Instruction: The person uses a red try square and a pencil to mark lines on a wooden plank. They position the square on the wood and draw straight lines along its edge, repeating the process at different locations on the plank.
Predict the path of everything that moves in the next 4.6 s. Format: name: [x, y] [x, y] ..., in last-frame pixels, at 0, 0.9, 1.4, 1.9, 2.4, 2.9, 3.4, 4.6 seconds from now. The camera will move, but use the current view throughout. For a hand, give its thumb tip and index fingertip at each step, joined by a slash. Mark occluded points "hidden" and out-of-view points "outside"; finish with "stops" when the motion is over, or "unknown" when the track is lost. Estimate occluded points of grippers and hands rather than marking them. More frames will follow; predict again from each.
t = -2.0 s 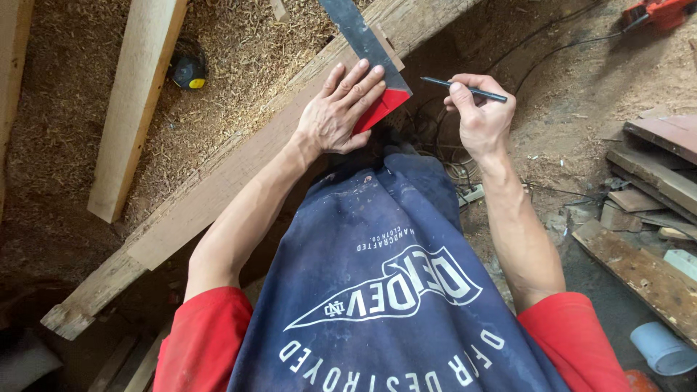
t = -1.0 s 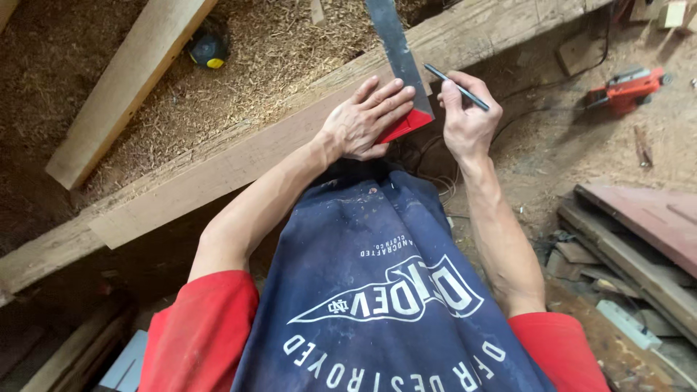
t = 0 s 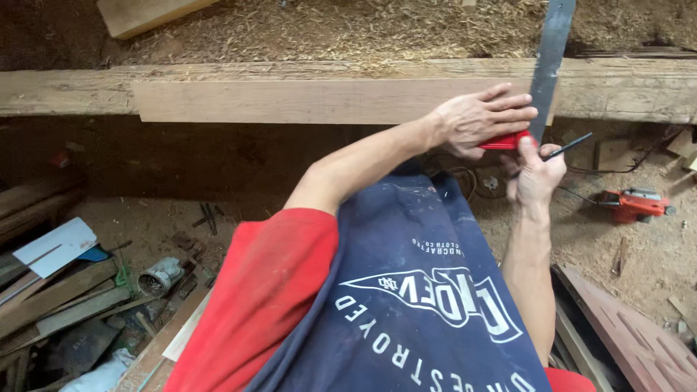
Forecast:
try square with red handle: [543, 82] [526, 94] [522, 91] [520, 86] [523, 87] [523, 86] [525, 86] [532, 84]
dark pencil: [566, 147] [560, 145] [550, 141] [549, 141] [595, 175] [585, 155] [567, 153] [591, 151]
left hand: [479, 156]/[528, 118] [340, 118]/[342, 87] [419, 146]/[440, 93] [460, 146]/[513, 117] [472, 147]/[514, 116] [472, 148]/[514, 117] [471, 146]/[516, 119] [476, 146]/[523, 117]
right hand: [534, 137]/[542, 150] [518, 130]/[535, 143] [509, 129]/[523, 142] [514, 131]/[520, 140] [618, 171]/[585, 160] [592, 149]/[579, 138] [560, 141]/[563, 134] [592, 143]/[586, 134]

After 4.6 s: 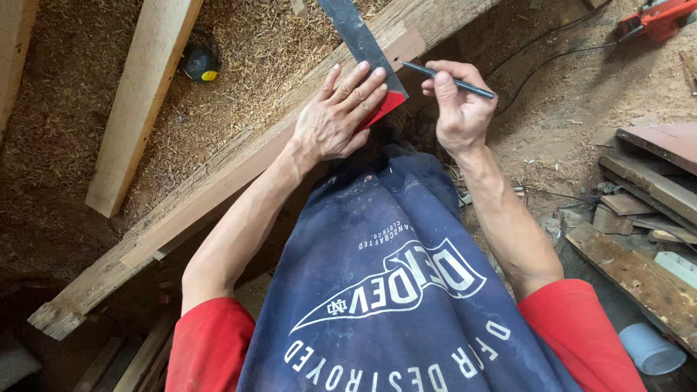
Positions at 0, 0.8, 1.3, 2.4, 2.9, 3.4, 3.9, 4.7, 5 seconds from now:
try square with red handle: [368, 51] [367, 59] [278, 140] [211, 182] [208, 182] [209, 180] stops
dark pencil: [448, 79] [432, 67] [336, 143] [250, 193] [245, 194] [218, 209] [244, 205] [244, 204] [229, 206]
left hand: [368, 133]/[383, 83] [363, 141]/[349, 82] [234, 174]/[206, 148] [215, 227]/[218, 204] [215, 227]/[219, 204] [217, 229]/[220, 205] [221, 227]/[222, 203] stops
right hand: [440, 74]/[434, 66] [389, 100]/[412, 97] [317, 169]/[335, 169] [232, 206]/[247, 210] [228, 208]/[244, 211] [207, 212]/[210, 203] [234, 204]/[236, 197] [234, 203]/[236, 196] [220, 206]/[219, 196]

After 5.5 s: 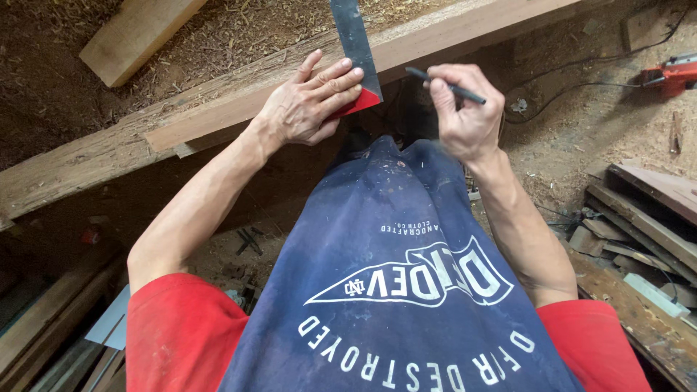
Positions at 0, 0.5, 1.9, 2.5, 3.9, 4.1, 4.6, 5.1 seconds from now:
try square with red handle: [358, 52] [395, 42] [399, 33] [402, 30] [423, 25] [420, 19] outside [278, 76]
dark pencil: [445, 85] [498, 69] [483, 68] [485, 64] [491, 44] [490, 39] [483, 19] [378, 44]
left hand: [336, 119]/[358, 87] [367, 109]/[393, 73] [372, 104]/[398, 71] [379, 107]/[403, 68] [511, 333]/[534, 299] outside/[555, 356] outside [335, 153]/[309, 141]
right hand: [435, 79]/[434, 73] [494, 60]/[484, 58] [476, 61]/[470, 56] [479, 57]/[472, 54] [436, 71]/[469, 76] [435, 63]/[468, 66] [433, 56]/[467, 51] [351, 97]/[378, 78]

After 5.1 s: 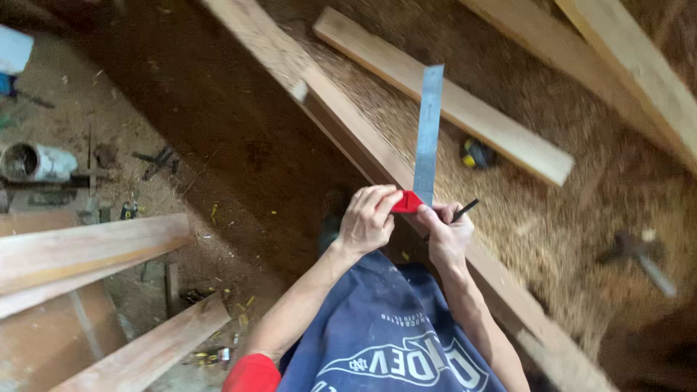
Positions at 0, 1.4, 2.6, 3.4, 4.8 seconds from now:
try square with red handle: [426, 158] [361, 104] [380, 84] [361, 101] [357, 94]
dark pencil: [464, 210] [396, 124] hidden [361, 80] [385, 68]
left hand: [392, 211]/[401, 191] [353, 140]/[354, 145] [355, 142]/[354, 143] [354, 141]/[351, 142] [343, 137]/[341, 137]
right hand: [424, 207]/[444, 219] [398, 104]/[394, 123] [337, 89]/[335, 90] [352, 76]/[357, 83] [373, 73]/[371, 91]

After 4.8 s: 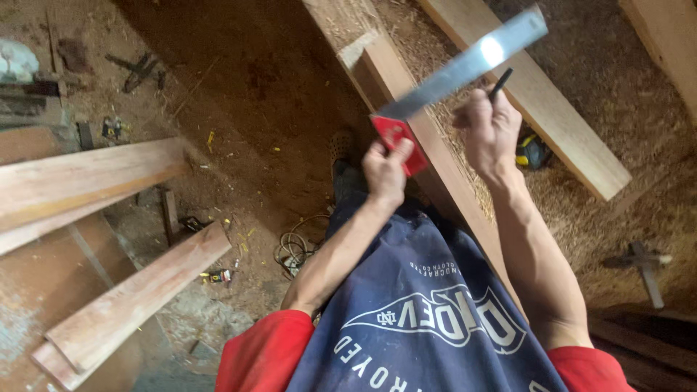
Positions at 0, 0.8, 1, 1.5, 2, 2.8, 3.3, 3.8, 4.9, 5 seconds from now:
try square with red handle: [436, 87] [467, 139] [459, 127] [447, 106] [442, 100] [437, 104] [443, 105] [442, 96] [445, 93] [447, 91]
dark pencil: [499, 85] [490, 198] [488, 196] [483, 180] [479, 177] [462, 77] [477, 55] [495, 76] [509, 39] [492, 80]
long pinkish wooden plank: [457, 185] [465, 202] [465, 201] [459, 186] [455, 181] [461, 191] stops
left hand: [407, 139]/[402, 138] [419, 179]/[416, 172] [420, 173]/[417, 166] [423, 150]/[417, 147] [417, 144]/[414, 144] [420, 144]/[415, 142] [419, 146]/[416, 145] [417, 142]/[415, 144] [416, 140]/[412, 138] [406, 141]/[402, 140]
right hand: [480, 89]/[467, 106] [465, 220]/[475, 198] [463, 218]/[478, 198] [459, 198]/[480, 197] [454, 193]/[481, 197] [449, 81]/[445, 83] [461, 58]/[463, 71] [496, 67]/[488, 75] [492, 50]/[483, 66] [485, 91]/[477, 105]

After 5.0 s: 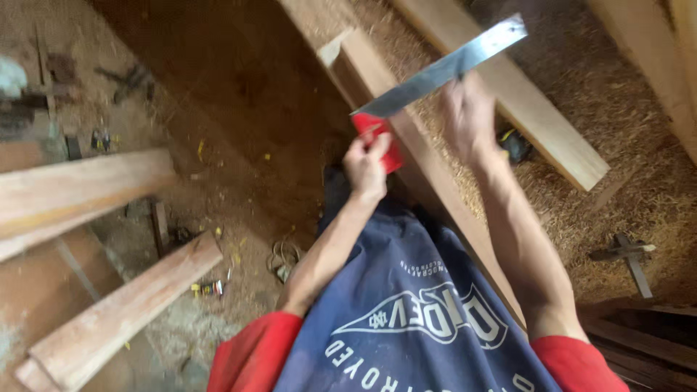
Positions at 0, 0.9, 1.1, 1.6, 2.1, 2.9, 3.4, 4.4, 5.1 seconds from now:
try square with red handle: [419, 86] [406, 120] [397, 113] [396, 97] [392, 97] [395, 97] [401, 98] [595, 287] [522, 291]
dark pencil: [461, 74] [436, 190] [429, 190] [472, 144] [397, 94] [426, 58] [431, 93] [571, 308] [489, 336]
long pinkish wooden plank: [441, 183] [437, 183] [428, 177] [419, 174] [419, 174] [419, 174] [419, 174] [466, 226] [471, 241]
left hand: [383, 135]/[380, 136] [371, 165]/[369, 164] [374, 153]/[371, 152] [377, 139]/[373, 141] [376, 137]/[372, 139] [376, 137]/[372, 138] [381, 142]/[378, 142] [441, 221]/[485, 206] [453, 248]/[500, 236]
right hand: [454, 85]/[448, 99] [424, 205]/[444, 189] [419, 203]/[438, 190] [459, 140]/[450, 141] [396, 87]/[398, 86] [415, 48]/[419, 52] [410, 102]/[406, 107] [554, 311]/[564, 288] [490, 318]/[483, 325]

